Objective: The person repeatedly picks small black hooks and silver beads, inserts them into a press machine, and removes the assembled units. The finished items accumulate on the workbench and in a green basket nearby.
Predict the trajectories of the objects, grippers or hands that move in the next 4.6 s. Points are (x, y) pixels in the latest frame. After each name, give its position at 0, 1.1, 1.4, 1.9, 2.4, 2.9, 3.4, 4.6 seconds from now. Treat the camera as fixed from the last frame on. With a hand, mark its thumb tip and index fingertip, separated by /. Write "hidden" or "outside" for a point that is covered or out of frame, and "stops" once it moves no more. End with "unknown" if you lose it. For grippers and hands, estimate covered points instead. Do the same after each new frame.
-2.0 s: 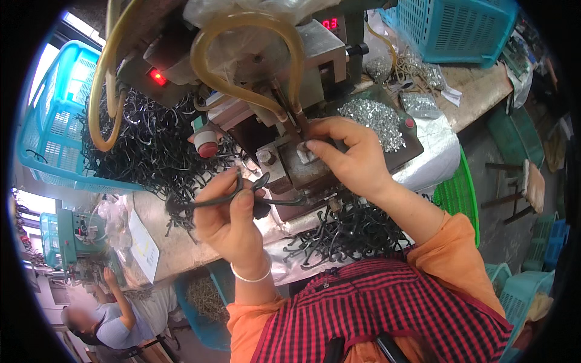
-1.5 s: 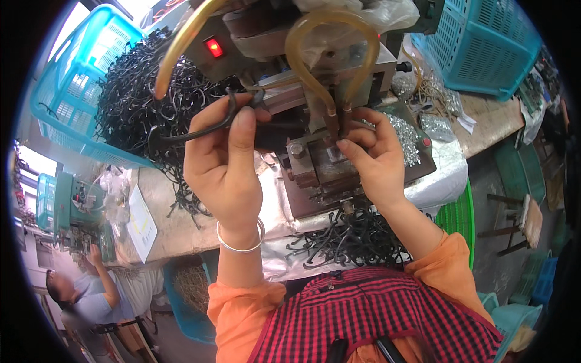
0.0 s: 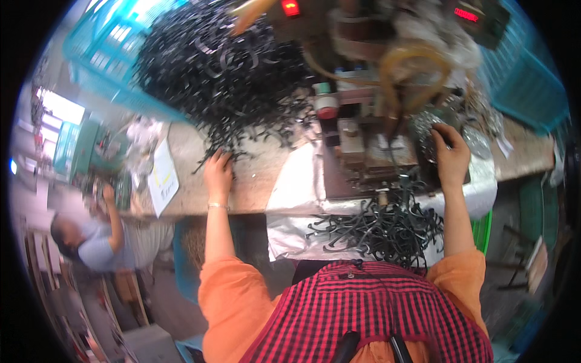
black curved plastic hook piece: hidden (386, 171) (392, 159) (400, 179) (400, 179) (400, 179) hidden hidden
black curved plastic hook piece: hidden hidden hidden hidden hidden (263, 146) (362, 189) (398, 181)
left hand: (229, 161)/(229, 154) (373, 189)/(382, 182) (393, 197)/(404, 192) (327, 178)/(324, 168) (250, 164)/(247, 161) (262, 147)/(270, 140) (363, 189)/(384, 172) (270, 128)/(264, 131)
right hand: (435, 134)/(437, 127) (437, 149)/(441, 137) (441, 144)/(445, 140) (452, 143)/(454, 136) (455, 152)/(458, 146) (397, 136)/(407, 111) (416, 157)/(421, 131) (439, 139)/(440, 133)

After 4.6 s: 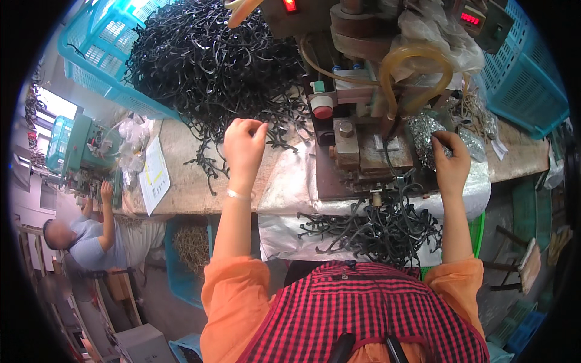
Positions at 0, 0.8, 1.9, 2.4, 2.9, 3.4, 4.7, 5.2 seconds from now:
black curved plastic hook piece: hidden (234, 156) (276, 105) (355, 182) (375, 162) (400, 180) hidden hidden
black curved plastic hook piece: hidden hidden hidden hidden hidden hidden (297, 122) (391, 161)
left hand: (265, 125)/(259, 127) (230, 145)/(239, 143) (308, 97)/(298, 79) (370, 190)/(382, 189) (386, 192)/(406, 187) (261, 140)/(251, 132) (301, 126)/(296, 112) (391, 199)/(400, 193)
right hand: (436, 141)/(437, 135) (430, 153)/(435, 147) (391, 138)/(407, 113) (424, 149)/(428, 130) (421, 137)/(424, 131) (444, 148)/(446, 142) (392, 148)/(406, 109) (439, 147)/(442, 142)

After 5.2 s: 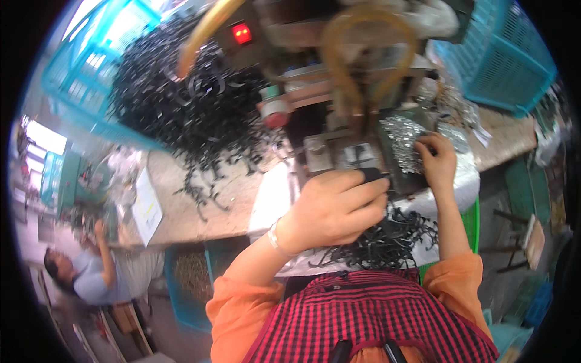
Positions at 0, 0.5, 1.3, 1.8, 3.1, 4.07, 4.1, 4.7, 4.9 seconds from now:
black curved plastic hook piece: (365, 171) (365, 189) (365, 189) hidden hidden hidden hidden hidden hidden
black curved plastic hook piece: hidden hidden (212, 165) (272, 121) hidden (373, 195) (373, 195) hidden hidden
black curved plastic hook piece: hidden hidden hidden hidden hidden (232, 174) (239, 175) (370, 210) (372, 198)
left hand: (371, 207)/(379, 201) (321, 208)/(321, 202) (219, 159)/(214, 157) (276, 122)/(260, 111) (313, 210)/(317, 195) (229, 179)/(229, 167) (233, 175)/(238, 158) (365, 192)/(390, 202) (364, 177)/(391, 181)
right hand: (420, 147)/(423, 142) (427, 146)/(427, 140) (409, 159)/(408, 148) (367, 145)/(376, 111) (433, 128)/(432, 118) (369, 143)/(378, 112) (367, 144)/(378, 110) (417, 158)/(422, 150) (422, 149)/(426, 146)

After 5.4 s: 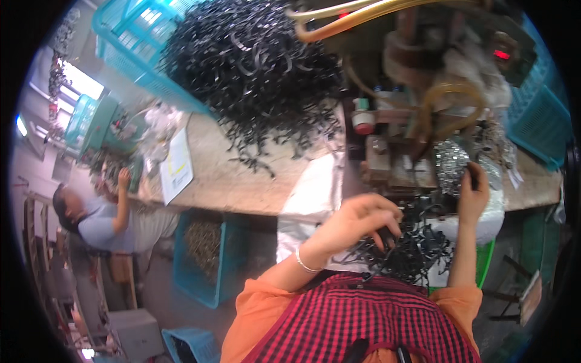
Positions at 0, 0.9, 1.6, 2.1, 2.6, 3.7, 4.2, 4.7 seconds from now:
black curved plastic hook piece: hidden (287, 137) (388, 190) (405, 177) (422, 193) hidden hidden hidden
black curved plastic hook piece: hidden hidden hidden hidden hidden (340, 104) (416, 180) (414, 181)
left hand: (389, 214)/(399, 210) (295, 130)/(292, 130) (399, 213)/(406, 211) (410, 217)/(420, 211) (251, 156)/(251, 150) (348, 117)/(338, 102) (428, 217)/(428, 211) (431, 226)/(436, 212)
right hand: (465, 172)/(469, 163) (426, 153)/(433, 135) (453, 175)/(458, 167) (458, 168)/(460, 161) (465, 165)/(466, 158) (412, 158)/(425, 129) (452, 175)/(456, 173) (466, 162)/(468, 160)

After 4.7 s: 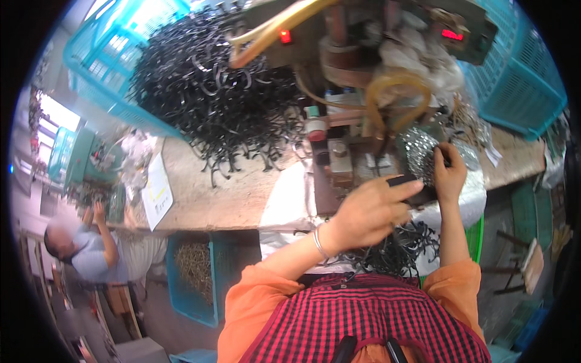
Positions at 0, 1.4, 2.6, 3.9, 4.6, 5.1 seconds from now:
black curved plastic hook piece: hidden (264, 128) (380, 202) hidden hidden hidden
black curved plastic hook piece: hidden hidden hidden (307, 180) (382, 178) (380, 201)
left hand: (405, 219)/(407, 205) (283, 127)/(269, 118) (242, 147)/(241, 142) (336, 179)/(321, 175) (396, 208)/(389, 205) (253, 185)/(248, 178)
right hand: (438, 151)/(440, 148) (376, 154)/(385, 124) (428, 158)/(430, 152) (388, 174)/(391, 136) (435, 151)/(436, 147) (421, 154)/(422, 148)

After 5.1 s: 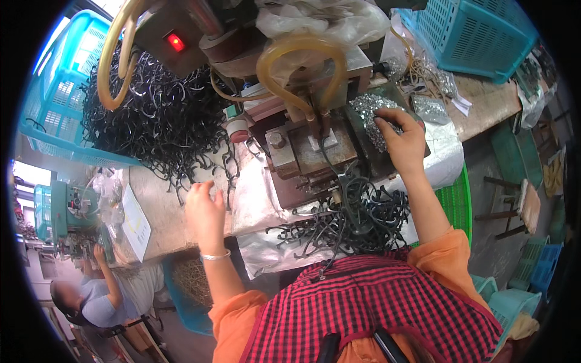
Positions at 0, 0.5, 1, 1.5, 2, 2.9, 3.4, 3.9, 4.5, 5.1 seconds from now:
black curved plastic hook piece: hidden (221, 158) (186, 134) (338, 184) (345, 182) hidden hidden hidden hidden hidden
black curved plastic hook piece: hidden hidden hidden hidden hidden hidden (207, 162) (329, 158) (340, 180) (340, 180)
left hand: (217, 192)/(210, 186) (219, 157)/(218, 152) (196, 125)/(197, 99) (329, 164)/(359, 164) (329, 207)/(345, 200) (210, 159)/(206, 153) (211, 160)/(195, 155) (338, 198)/(348, 190) (210, 144)/(208, 142) (207, 145)/(206, 147)
right hand: (381, 121)/(380, 114) (358, 131)/(356, 111) (325, 138)/(332, 96) (391, 126)/(395, 121) (399, 130)/(397, 122) (335, 130)/(341, 107) (325, 151)/(333, 105) (393, 123)/(397, 118) (393, 124)/(394, 117) (388, 138)/(387, 129)

